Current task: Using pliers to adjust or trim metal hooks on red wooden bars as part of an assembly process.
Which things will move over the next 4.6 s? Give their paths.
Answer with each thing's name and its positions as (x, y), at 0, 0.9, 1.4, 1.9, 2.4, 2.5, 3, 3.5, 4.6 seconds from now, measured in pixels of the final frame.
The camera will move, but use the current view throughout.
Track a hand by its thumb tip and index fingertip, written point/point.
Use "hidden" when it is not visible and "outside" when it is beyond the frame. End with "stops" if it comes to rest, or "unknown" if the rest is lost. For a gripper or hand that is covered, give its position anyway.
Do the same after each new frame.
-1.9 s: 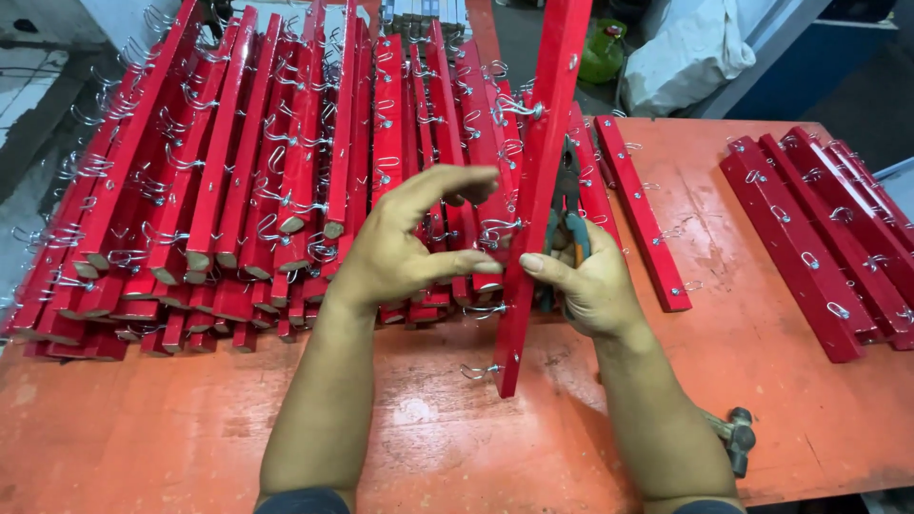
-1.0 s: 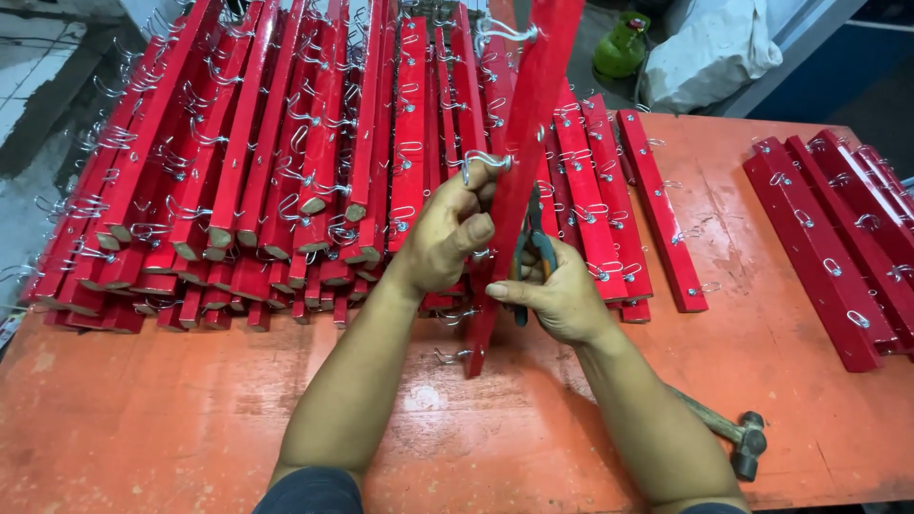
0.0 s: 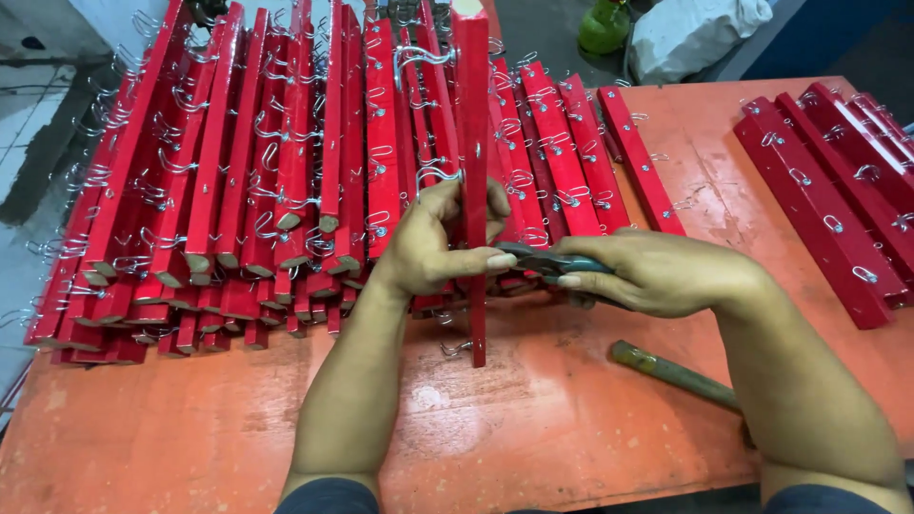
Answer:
red wooden bar with metal hooks: (476, 207) (468, 208) (461, 212) (471, 220) (490, 245) (497, 243) (609, 187) (803, 134) (568, 236)
pliers with teal handles: (560, 267) (552, 257) (510, 304) (533, 298) (538, 241) (548, 220) (641, 223) (700, 229) (598, 260)
left hand: (509, 266)/(509, 212) (503, 257)/(498, 210) (496, 242)/(487, 202) (474, 178)/(489, 185) (436, 161)/(463, 175) (434, 165)/(453, 162) (498, 193)/(497, 201) (607, 339)/(605, 343) (516, 259)/(526, 235)
right hand: (565, 271)/(560, 278) (555, 264)/(559, 276) (516, 271)/(510, 343) (520, 302)/(519, 325) (518, 288)/(528, 266) (538, 270)/(537, 244) (644, 238)/(625, 198) (774, 171)/(712, 147) (550, 291)/(553, 260)

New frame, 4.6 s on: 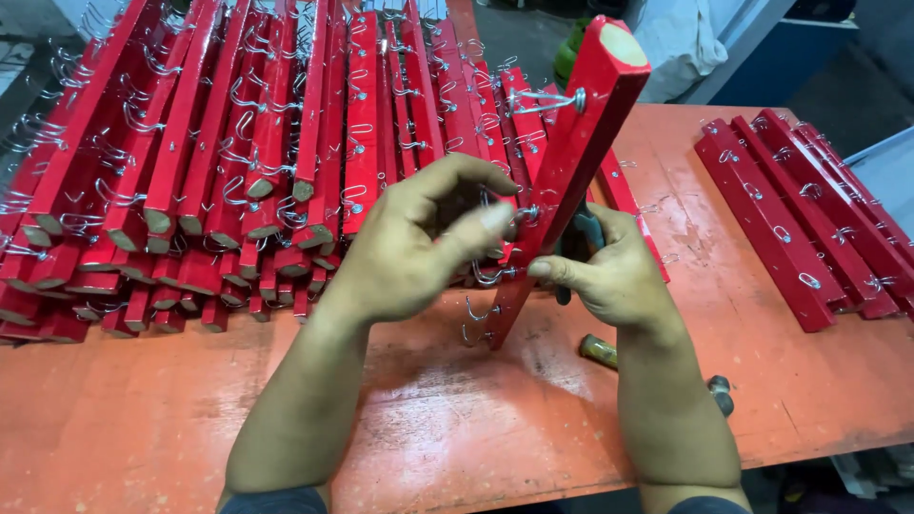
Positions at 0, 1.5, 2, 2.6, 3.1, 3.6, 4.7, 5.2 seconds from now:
red wooden bar with metal hooks: (551, 211) (544, 206) (533, 198) (509, 206) (481, 204) (485, 203) (455, 195) (476, 203)
pliers with teal handles: (580, 236) (570, 224) (563, 214) (545, 220) (588, 207) (574, 219) (512, 232) (516, 225)
left hand: (505, 214)/(514, 196) (482, 178)/(490, 187) (478, 168)/(495, 167) (522, 245)/(519, 169) (519, 229)/(501, 157) (515, 234)/(504, 170) (490, 195)/(471, 136) (501, 188)/(462, 137)
right hand: (532, 264)/(536, 238) (515, 256)/(525, 220) (546, 194)/(529, 209) (524, 205)/(510, 224) (589, 234)/(577, 215) (594, 246)/(571, 226) (501, 242)/(506, 263) (472, 279)/(494, 254)

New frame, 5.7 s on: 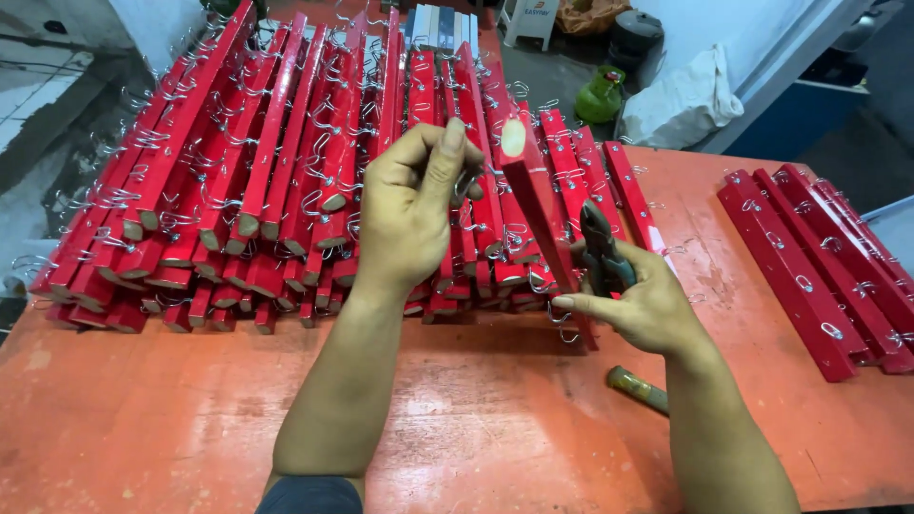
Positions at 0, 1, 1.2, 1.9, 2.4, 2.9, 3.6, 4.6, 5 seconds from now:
red wooden bar with metal hooks: (550, 246) (565, 249) (569, 243) (531, 241) (514, 248) (505, 256) (497, 256) (504, 246) (533, 258)
pliers with teal handles: (601, 260) (596, 267) (601, 263) (580, 251) (564, 254) (602, 225) (559, 174) (538, 232) (597, 288)
left hand: (455, 129)/(481, 155) (496, 165)/(532, 169) (500, 162)/(536, 156) (450, 147)/(494, 99) (518, 221)/(503, 127) (510, 205)/(483, 154) (497, 203)/(474, 148) (480, 183)/(460, 128) (505, 208)/(488, 140)
right hand: (561, 303)/(571, 260) (536, 310)/(558, 291) (538, 303)/(565, 288) (543, 293)/(551, 260) (528, 302)/(536, 264) (607, 254)/(593, 230) (585, 195)/(564, 164) (523, 249)/(539, 272) (562, 339)/(603, 324)

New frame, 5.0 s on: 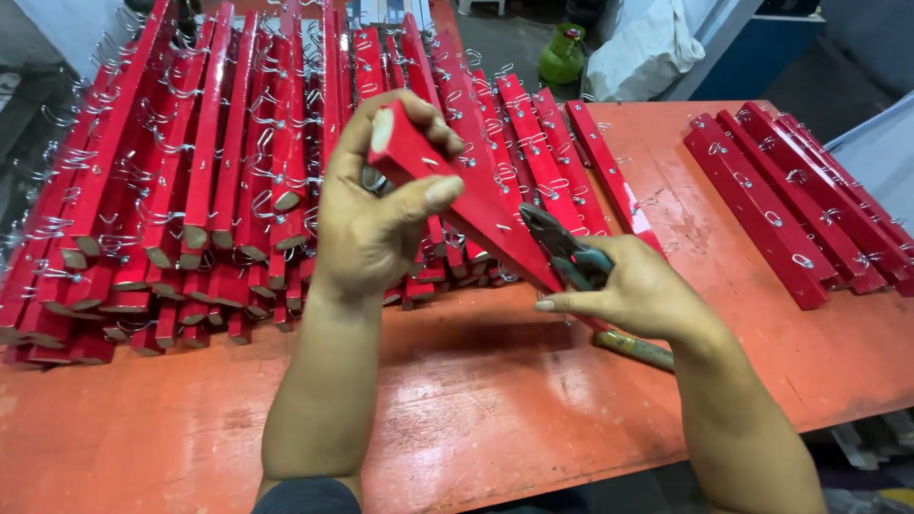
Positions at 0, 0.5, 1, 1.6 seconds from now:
red wooden bar with metal hooks: (496, 231) (583, 200) (579, 169) (572, 147)
pliers with teal handles: (568, 253) (642, 180) (627, 130) (596, 122)
left hand: (452, 184)/(424, 113) (460, 163)/(524, 142) (562, 232)/(562, 176) (604, 249)/(576, 185)
right hand: (540, 309)/(579, 288) (613, 222)/(633, 179) (605, 155)/(612, 119) (573, 154)/(584, 152)

